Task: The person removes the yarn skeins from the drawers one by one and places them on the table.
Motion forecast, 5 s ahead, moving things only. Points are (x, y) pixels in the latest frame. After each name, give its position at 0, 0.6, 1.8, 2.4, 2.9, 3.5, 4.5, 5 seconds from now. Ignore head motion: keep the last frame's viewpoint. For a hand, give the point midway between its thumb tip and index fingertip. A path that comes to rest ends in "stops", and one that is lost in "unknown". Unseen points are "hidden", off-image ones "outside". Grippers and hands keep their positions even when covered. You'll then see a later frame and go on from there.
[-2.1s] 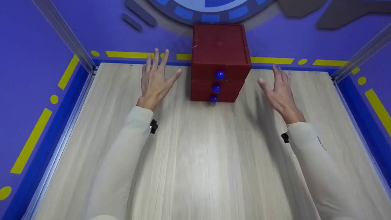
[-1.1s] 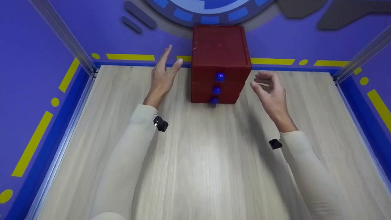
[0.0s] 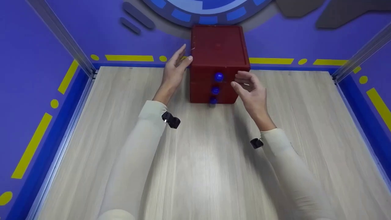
red top drawer with blue knob: (219, 75) (219, 75) (219, 75) (219, 75) (219, 75) (219, 78) (219, 85) (220, 90)
right hand: (236, 81) (228, 81) (221, 81) (221, 80) (220, 81) (220, 85) (221, 92) (222, 97)

